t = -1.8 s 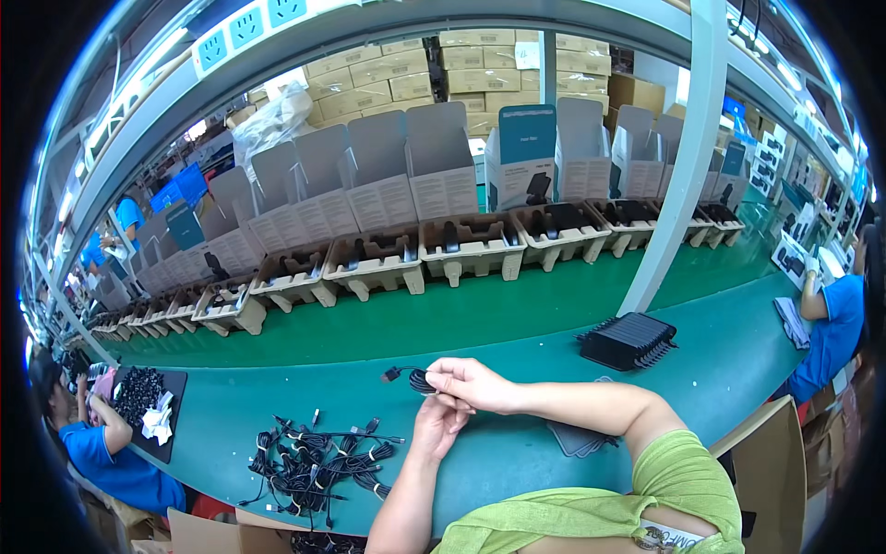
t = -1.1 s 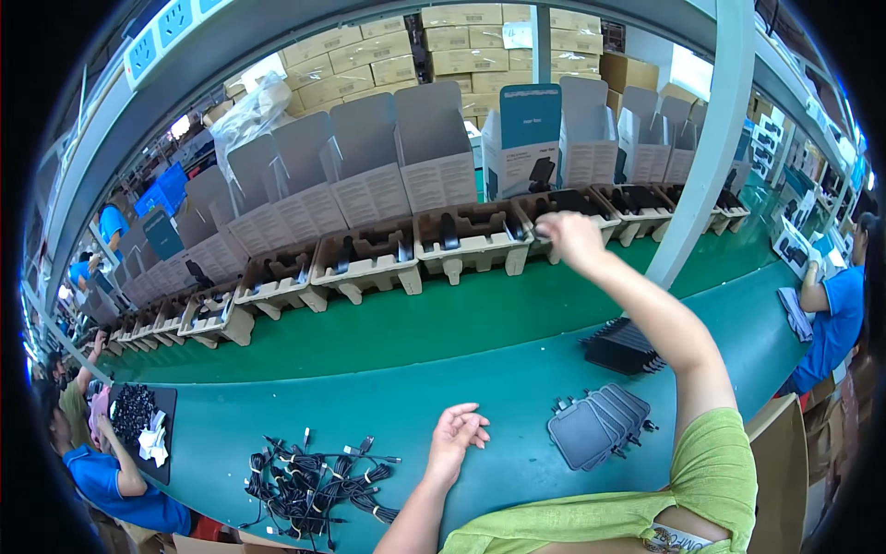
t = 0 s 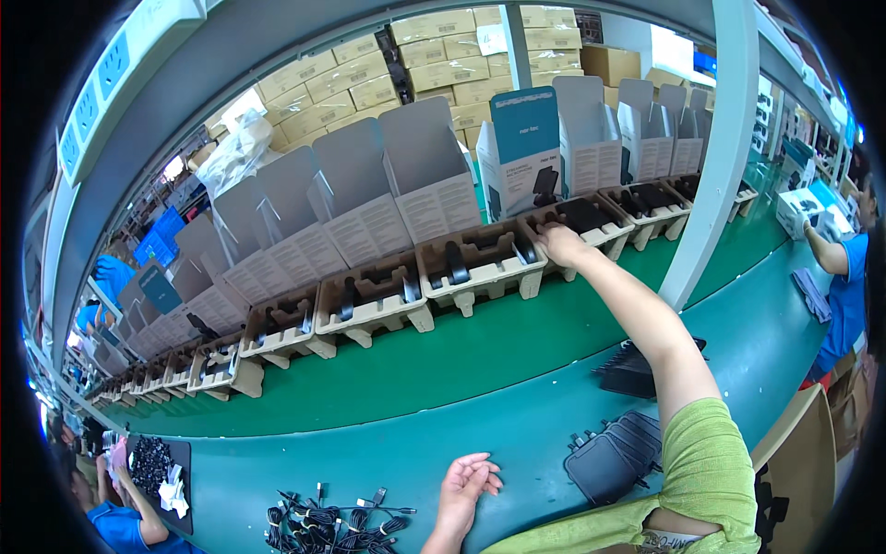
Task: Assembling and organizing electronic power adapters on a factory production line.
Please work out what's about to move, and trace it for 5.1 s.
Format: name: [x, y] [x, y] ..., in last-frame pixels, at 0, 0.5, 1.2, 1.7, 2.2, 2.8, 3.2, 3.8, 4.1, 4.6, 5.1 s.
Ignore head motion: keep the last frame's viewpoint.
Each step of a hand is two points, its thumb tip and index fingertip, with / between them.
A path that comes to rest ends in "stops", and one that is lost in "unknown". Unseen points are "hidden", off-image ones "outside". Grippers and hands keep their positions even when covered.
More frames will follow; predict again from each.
flat black rounded panel: [599, 470] [599, 470] [599, 470] [599, 470] [553, 491] [482, 521] [437, 466] [426, 463] [415, 462] [406, 461] [453, 270]
flat black rounded panel: hidden hidden hidden hidden hidden [526, 530] [492, 527] stops
left hand: [485, 468]/[485, 457] [476, 471]/[477, 460] [465, 475]/[465, 465] [461, 471]/[464, 460] [473, 479]/[474, 464] [471, 490]/[469, 477] [431, 477]/[419, 457] [453, 481]/[455, 487] [446, 482]/[454, 479] [444, 482]/[456, 487] [432, 482]/[441, 492]
right hand: [540, 242]/[540, 241] [540, 254]/[550, 236] [549, 260]/[549, 244] [554, 297]/[547, 261] [567, 502]/[565, 448] [485, 506]/[476, 467] [454, 492]/[448, 445] [445, 447]/[442, 439] [434, 442]/[429, 433] [423, 449]/[422, 440] [470, 259]/[471, 251]

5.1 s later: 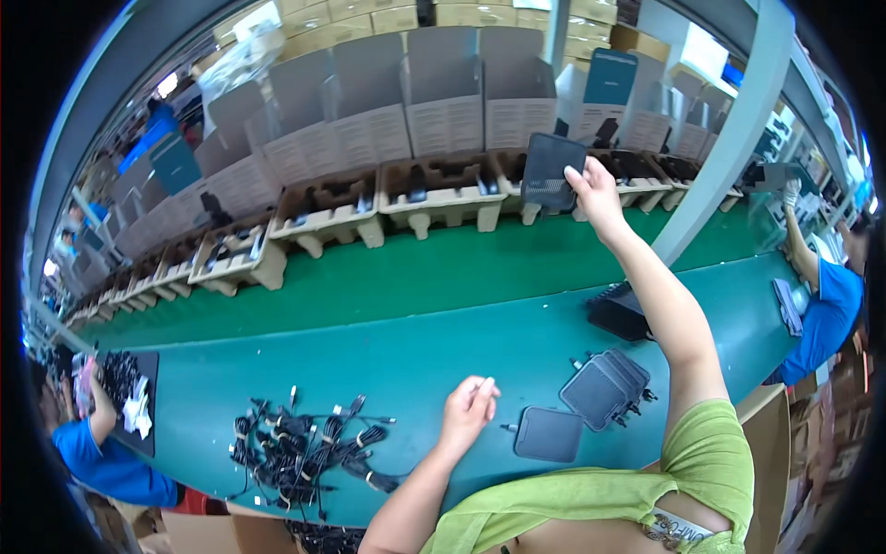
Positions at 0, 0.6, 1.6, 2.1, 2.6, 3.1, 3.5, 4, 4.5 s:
flat black rounded panel: [552, 172] [574, 157] hidden hidden hidden [580, 162] stops
coiled black USB cable: hidden hidden [299, 413] [321, 371] [426, 326] [451, 364] [486, 306] [453, 380] [549, 173]
left hand: [492, 381]/[496, 394] [485, 387]/[494, 398] [525, 375]/[521, 385] [495, 365]/[501, 373] [424, 347]/[438, 331] [466, 363]/[467, 347] [495, 383]/[513, 387] [449, 370]/[451, 363] [465, 374]/[462, 358]
right hand: [569, 167]/[566, 162] [581, 151]/[593, 146] [294, 396]/[290, 388] [322, 364]/[327, 365] [426, 311]/[433, 324] [466, 365]/[454, 355] [497, 310]/[493, 306] [466, 384]/[459, 368] [550, 184]/[555, 171]

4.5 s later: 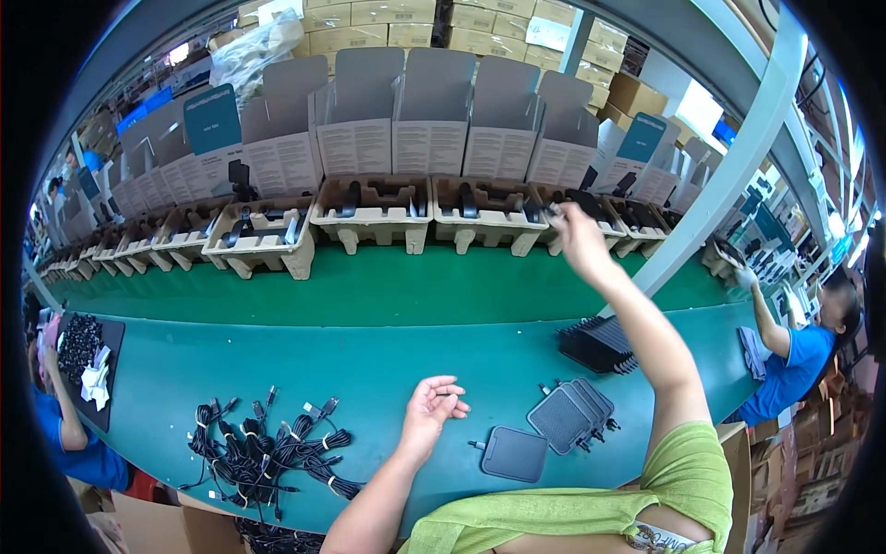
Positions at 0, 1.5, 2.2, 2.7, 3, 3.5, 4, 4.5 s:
flat black rounded panel: [514, 454] [514, 454] [514, 454] [514, 454] [483, 444] [484, 407] [450, 364] [537, 186]
left hand: [455, 395]/[453, 380] [438, 401]/[440, 387] [430, 402]/[430, 390] [432, 394]/[432, 381] [450, 406]/[448, 390] [472, 404]/[465, 397] [457, 397]/[459, 392] [445, 408]/[450, 401]
right hand: [557, 220]/[562, 210] [548, 195]/[557, 194] [560, 235]/[554, 205] [546, 256]/[539, 234] [502, 464]/[486, 408] [501, 385]/[499, 375] [462, 364]/[456, 357] [545, 182]/[558, 177]

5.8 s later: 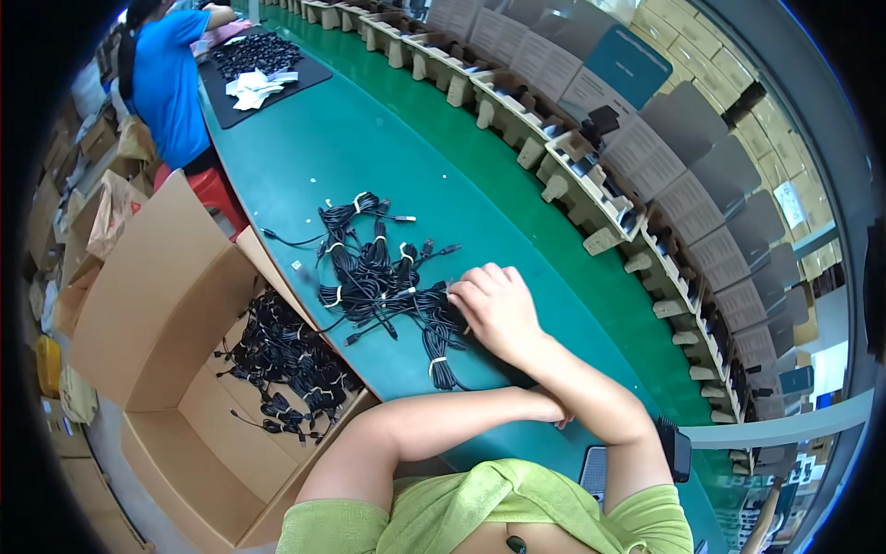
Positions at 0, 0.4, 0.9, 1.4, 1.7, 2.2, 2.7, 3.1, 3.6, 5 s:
coiled black USB cable: [442, 296] [464, 315] [623, 295] [620, 344] [581, 341] [573, 374] [721, 286] hidden hidden hidden
left hand: [570, 414]/[563, 422] [579, 412]/[571, 416] [585, 380]/[591, 374] [586, 340]/[597, 334] [575, 329]/[590, 338] [577, 359]/[571, 361] [563, 349]/[559, 347] [554, 352]/[555, 350] [552, 351]/[554, 348] [540, 350]/[545, 345]
right hand: [458, 300]/[458, 291] [462, 321]/[458, 301] [619, 307]/[631, 284] [614, 355]/[633, 349] [590, 359]/[604, 332] [583, 385]/[589, 362] [723, 291]/[727, 291] [724, 303]/[726, 304] [707, 300]/[710, 296] [705, 322]/[706, 310]

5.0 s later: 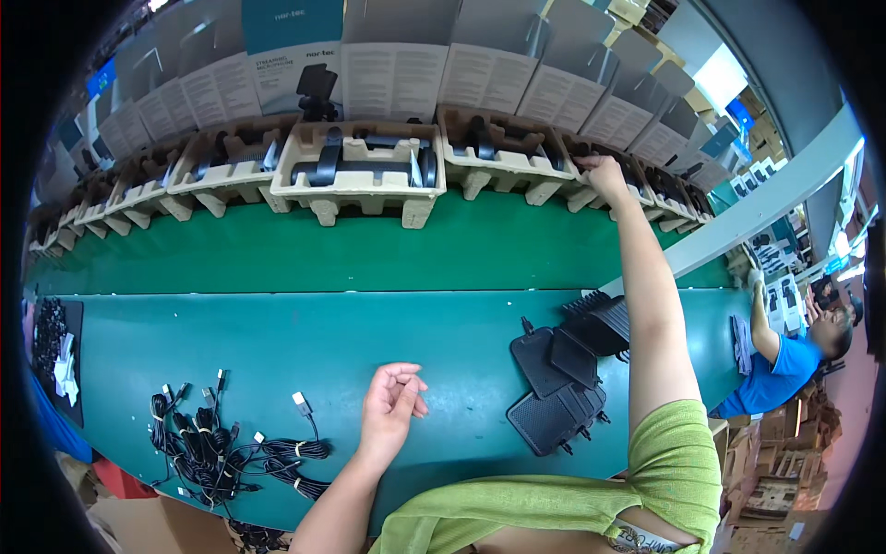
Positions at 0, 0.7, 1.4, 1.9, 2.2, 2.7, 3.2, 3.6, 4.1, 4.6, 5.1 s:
flat black rounded panel: [573, 357] [573, 357] [573, 357] [573, 357] [573, 357] [573, 357] [538, 379] [478, 389] [327, 450] [551, 120] hidden
left hand: [415, 381]/[417, 370] [404, 379]/[403, 366] [389, 385]/[390, 373] [383, 385]/[384, 372] [377, 391]/[380, 378] [369, 372]/[373, 361] [373, 382]/[378, 373] [377, 395]/[384, 372] [353, 410]/[380, 424] [353, 400]/[372, 400] [364, 395]/[381, 394]
right hand: [587, 171]/[578, 159] [576, 162]/[575, 155] [568, 147]/[568, 143] [569, 130]/[571, 130] [561, 143]/[565, 130] [517, 245]/[513, 204] [524, 378]/[542, 350] [502, 343]/[505, 345] [356, 406]/[348, 390] [572, 114]/[581, 118] [559, 143]/[575, 134]

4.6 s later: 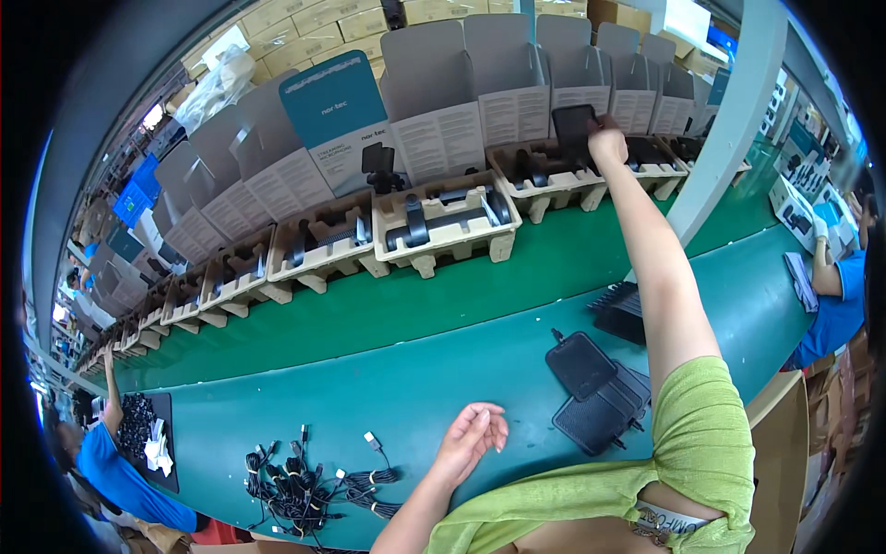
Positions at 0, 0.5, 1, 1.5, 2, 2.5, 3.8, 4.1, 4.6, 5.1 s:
coiled black USB cable: [374, 478] [374, 478] [374, 478] [381, 424] [451, 332] [457, 380] [555, 122] hidden hidden hidden
left hand: [484, 413]/[500, 410] [493, 407]/[507, 403] [506, 393]/[515, 394] [519, 384]/[522, 386] [416, 384]/[369, 371] [446, 381]/[475, 376] [445, 398]/[459, 395] [438, 400]/[453, 397] [433, 404]/[449, 401] [428, 403]/[440, 400]
right hand: [590, 120]/[598, 121] [590, 149]/[599, 136] [350, 400]/[355, 388] [389, 431]/[378, 413] [451, 334]/[445, 319] [452, 369]/[441, 344] [563, 119]/[564, 117] [532, 140]/[541, 136] [531, 147]/[533, 139] [521, 155]/[525, 151]

